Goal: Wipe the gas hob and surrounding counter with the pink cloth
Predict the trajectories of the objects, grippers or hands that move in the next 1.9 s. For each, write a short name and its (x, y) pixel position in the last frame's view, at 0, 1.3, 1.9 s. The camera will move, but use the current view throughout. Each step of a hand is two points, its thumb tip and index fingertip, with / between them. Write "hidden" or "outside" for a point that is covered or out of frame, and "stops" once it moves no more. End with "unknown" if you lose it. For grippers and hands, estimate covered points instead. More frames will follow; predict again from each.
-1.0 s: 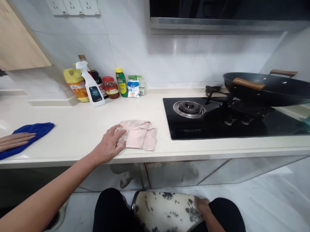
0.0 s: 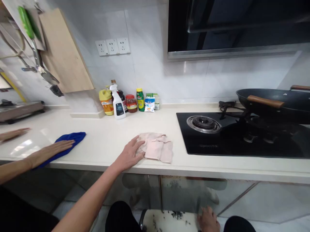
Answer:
pink cloth: (155, 147) (152, 166) (216, 168)
left hand: (143, 152)/(144, 142) (137, 145)/(138, 142) (139, 146)/(138, 141)
right hand: (194, 215)/(194, 212) (150, 179)/(144, 166) (217, 170)/(215, 161)

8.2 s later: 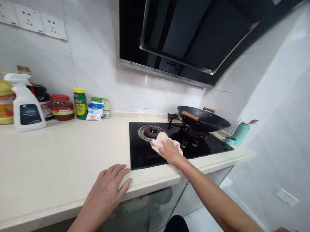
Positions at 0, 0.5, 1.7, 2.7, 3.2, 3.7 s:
pink cloth: (165, 144) (154, 146) (159, 180) (57, 222) (111, 204) (147, 191)
left hand: (129, 181)/(130, 172) (127, 180)/(127, 168) (184, 198)/(181, 177) outside/(76, 199) unknown
right hand: (160, 148)/(160, 144) (152, 148)/(149, 143) (192, 153)/(189, 153) (193, 157)/(190, 154) stops

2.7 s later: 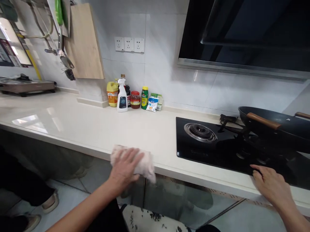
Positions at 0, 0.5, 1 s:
pink cloth: (134, 162) (161, 169) (189, 176)

